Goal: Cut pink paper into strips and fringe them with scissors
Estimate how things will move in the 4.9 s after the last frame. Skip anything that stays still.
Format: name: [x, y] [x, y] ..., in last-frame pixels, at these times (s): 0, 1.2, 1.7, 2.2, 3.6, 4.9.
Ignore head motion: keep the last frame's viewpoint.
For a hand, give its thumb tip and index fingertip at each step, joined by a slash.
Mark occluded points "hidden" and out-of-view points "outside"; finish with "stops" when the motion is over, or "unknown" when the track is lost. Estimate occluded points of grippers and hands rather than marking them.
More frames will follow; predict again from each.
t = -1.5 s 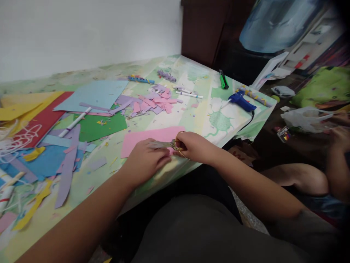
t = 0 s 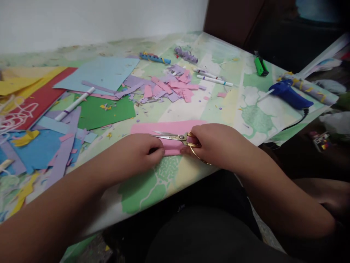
gold-handled scissors: [182, 139] [176, 136] [186, 139] [176, 137] [203, 126] [242, 153]
pink paper sheet: [167, 134] [162, 138] [161, 136] [156, 141] [168, 140] [170, 140]
right hand: [189, 146]/[197, 146] [178, 148]/[190, 143] [194, 151]/[202, 147] [177, 152]/[192, 144] [205, 140]/[216, 130] [256, 172]/[251, 168]

